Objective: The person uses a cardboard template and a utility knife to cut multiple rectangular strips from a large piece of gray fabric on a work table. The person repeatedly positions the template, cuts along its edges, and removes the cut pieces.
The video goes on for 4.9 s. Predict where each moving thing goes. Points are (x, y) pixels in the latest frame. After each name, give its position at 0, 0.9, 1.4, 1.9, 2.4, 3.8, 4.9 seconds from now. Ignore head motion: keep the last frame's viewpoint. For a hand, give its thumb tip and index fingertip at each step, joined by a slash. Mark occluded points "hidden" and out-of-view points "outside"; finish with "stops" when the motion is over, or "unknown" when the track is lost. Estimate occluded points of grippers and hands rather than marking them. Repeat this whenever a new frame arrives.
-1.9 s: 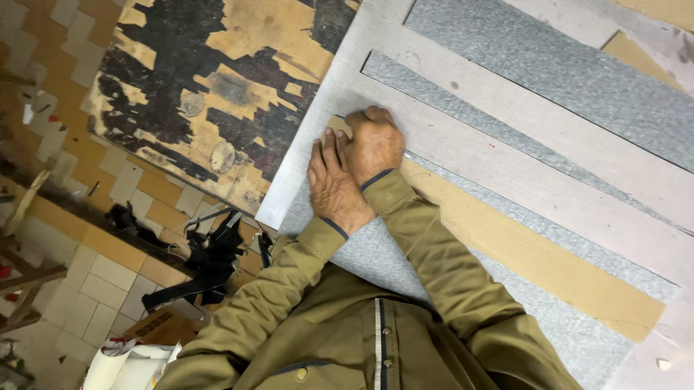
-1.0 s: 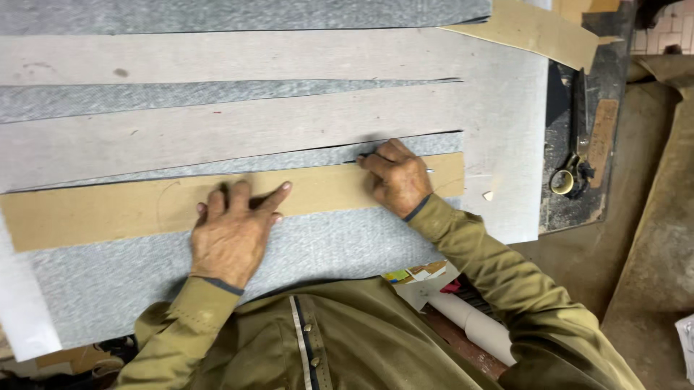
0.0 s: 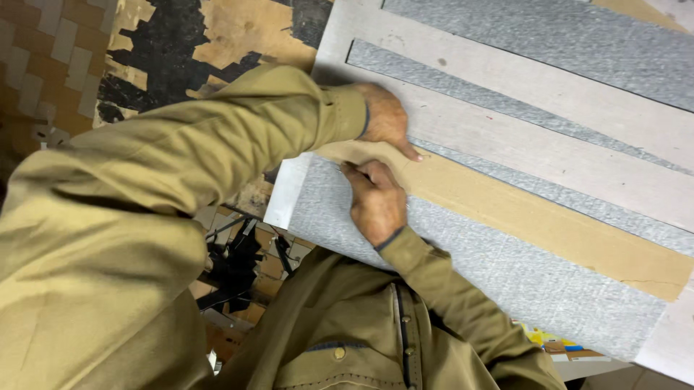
long cardboard template: (493, 206) (470, 206) (474, 207) (459, 243) (483, 241) stops
teal utility knife: (352, 168) (543, 253) outside outside outside outside outside
gray fabric strip: hidden hidden hidden (485, 201) (692, 229) outside outside
tapered gray fabric offcut: (510, 106) (510, 106) (510, 106) (510, 106) (510, 106) (613, 74) outside
left hand: (416, 167)/(379, 143) (421, 178)/(383, 163) (431, 177)/(399, 159) (394, 256)/(404, 201) (439, 161)/(429, 161) (409, 64)/(411, 29) (404, 138)/(426, 93)
right hand: (360, 186)/(343, 166) (540, 264)/(526, 240) outside outside outside outside outside

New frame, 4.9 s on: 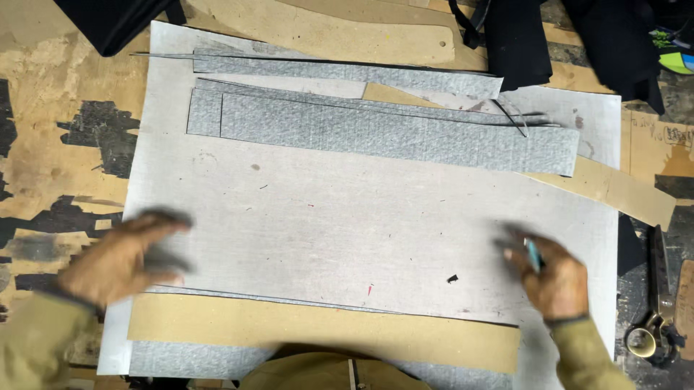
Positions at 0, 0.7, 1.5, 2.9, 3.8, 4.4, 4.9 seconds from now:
long cardboard template: (323, 329) (334, 324) (328, 295) (305, 239) (345, 222) (309, 233) (309, 230)
teal utility knife: (532, 255) (510, 329) (579, 343) (497, 272) (510, 258) (503, 270) (503, 267)
large gray fabric sheet: (309, 352) (326, 350) (320, 341) (320, 307) stops
left hand: (187, 273)/(203, 225) (186, 349)/(181, 273) (146, 295)/(148, 280) (157, 233)/(130, 219) (184, 235)/(169, 205) (159, 246)/(141, 224) (155, 254)/(138, 225)
right hand: (508, 247)/(516, 233) (488, 342)/(511, 323) (538, 330)/(549, 329) (472, 270)/(505, 244) (482, 264)/(516, 240) (469, 272)/(526, 242) (471, 268)/(528, 239)

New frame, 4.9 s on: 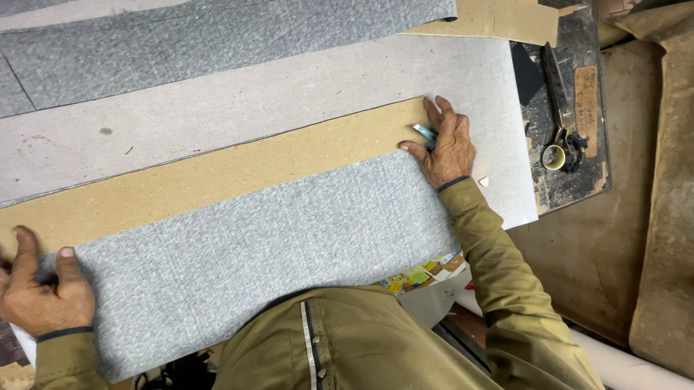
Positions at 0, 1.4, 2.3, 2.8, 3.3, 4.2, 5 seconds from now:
long cardboard template: (228, 174) (236, 181) (234, 185) (228, 194) (250, 181) (244, 185) (215, 189)
teal utility knife: (425, 134) (432, 130) (433, 133) (430, 136) (431, 139) (434, 142) outside
left hand: (67, 264)/(22, 243) (96, 264)/(37, 248) (94, 268)/(39, 251) (95, 267)/(40, 253) (109, 262)/(45, 239) (127, 249)/(53, 253) (116, 244)/(15, 238)
right hand: (398, 148)/(439, 98) (410, 145)/(441, 95) (410, 149)/(427, 108) (407, 149)/(419, 115) (410, 150)/(420, 121) (414, 153)/(423, 122) (22, 228)/outside

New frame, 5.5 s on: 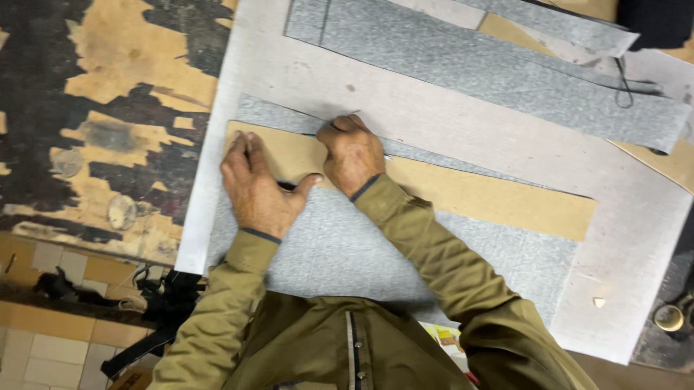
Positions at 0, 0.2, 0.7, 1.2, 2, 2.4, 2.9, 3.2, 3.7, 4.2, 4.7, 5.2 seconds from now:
long cardboard template: (412, 182) (397, 184) (402, 185) (411, 180) (403, 177) (402, 186) (423, 187) (405, 229) (399, 232) stops
teal utility knife: (325, 136) (428, 166) (628, 213) (315, 181) (381, 195) (432, 213) (607, 249) (642, 228) outside outside (564, 198) (514, 180)
gray fabric strip: hidden hidden hidden hidden hidden hidden hidden (402, 185) (612, 295) (518, 54) (534, 72) (534, 72)
thin gray fabric wedge: hidden hidden hidden hidden hidden hidden hidden (415, 145) (415, 145) (415, 145) (415, 145) (400, 144)
left hand: (312, 179)/(250, 138) (319, 183)/(253, 142) (319, 186)/(259, 146) (268, 137)/(297, 139) (274, 147)/(289, 146) (428, 177)/(448, 178) (405, 178)/(458, 172) (397, 241)/(436, 212) (351, 206)/(347, 192) (359, 15)/outside (322, 143)/(332, 102) (295, 133)/(292, 108)
right hand: (334, 149)/(321, 137) (432, 172)/(421, 163) (635, 216)/(628, 216) (336, 196)/(313, 182) (383, 203)/(368, 192) (443, 224)/(429, 211) (620, 259)/(605, 246) (612, 232)/(616, 220) outside (671, 106)/(690, 113) (537, 194)/(553, 173) (503, 177)/(512, 171)

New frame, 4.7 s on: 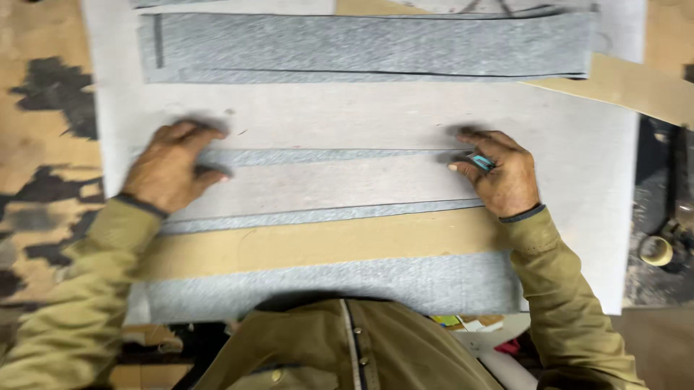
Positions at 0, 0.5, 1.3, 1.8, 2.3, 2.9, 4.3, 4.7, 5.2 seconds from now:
long cardboard template: (325, 243) (325, 243) (325, 243) (315, 244) (310, 240) (314, 241) (311, 245) (310, 245) (340, 237)
teal utility knife: (481, 163) (433, 155) (469, 16) (521, 263) (500, 262) (500, 258) (497, 267) (494, 269) (501, 255)
thin gray fabric wedge: (314, 155) (296, 149) outside hidden hidden hidden hidden hidden hidden
left hand: (223, 176)/(218, 134) (201, 172)/(191, 148) (160, 65)/(149, 21) (178, 285)/(173, 245) (174, 278)/(169, 238) (177, 279)/(173, 237) (165, 272)/(157, 239) (164, 272)/(153, 239) (169, 271)/(151, 241)
right hand: (454, 165)/(463, 139) (423, 154)/(429, 146) (469, 26)/(470, 8) (501, 254)/(517, 236) (500, 251)/(505, 229) (503, 247)/(508, 230) (495, 258)/(545, 238) (474, 259)/(507, 237) (479, 253)/(507, 232)

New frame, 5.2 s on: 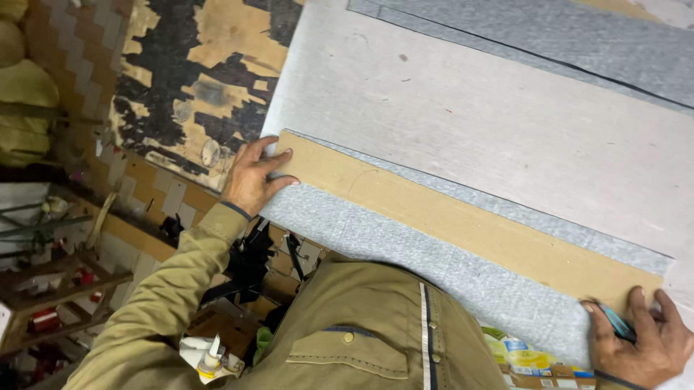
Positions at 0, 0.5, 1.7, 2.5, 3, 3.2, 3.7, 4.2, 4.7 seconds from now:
long cardboard template: (455, 222) (443, 215) (428, 227) (428, 226) (455, 226) (444, 217) (425, 206) (408, 194) (431, 206)
teal utility knife: (615, 321) (609, 315) (611, 337) (613, 335) (617, 319) (614, 312) (366, 148) (303, 127) (490, 205)
left hand: (294, 184)/(291, 153) (291, 181)/(286, 153) (290, 190)/(279, 164) (289, 186)/(284, 161) (299, 184)/(292, 153) (301, 181)/(288, 152) (329, 182)/(279, 142) (336, 182)/(284, 140) (412, 220)/(421, 188)
right hand: (587, 308)/(636, 300) (577, 299)/(627, 291) (581, 323)/(646, 318) (583, 320)/(646, 317) (598, 307)/(633, 304) (596, 299)/(628, 295) (381, 170)/(368, 153) (310, 142)/(303, 128) (481, 212)/(472, 200)

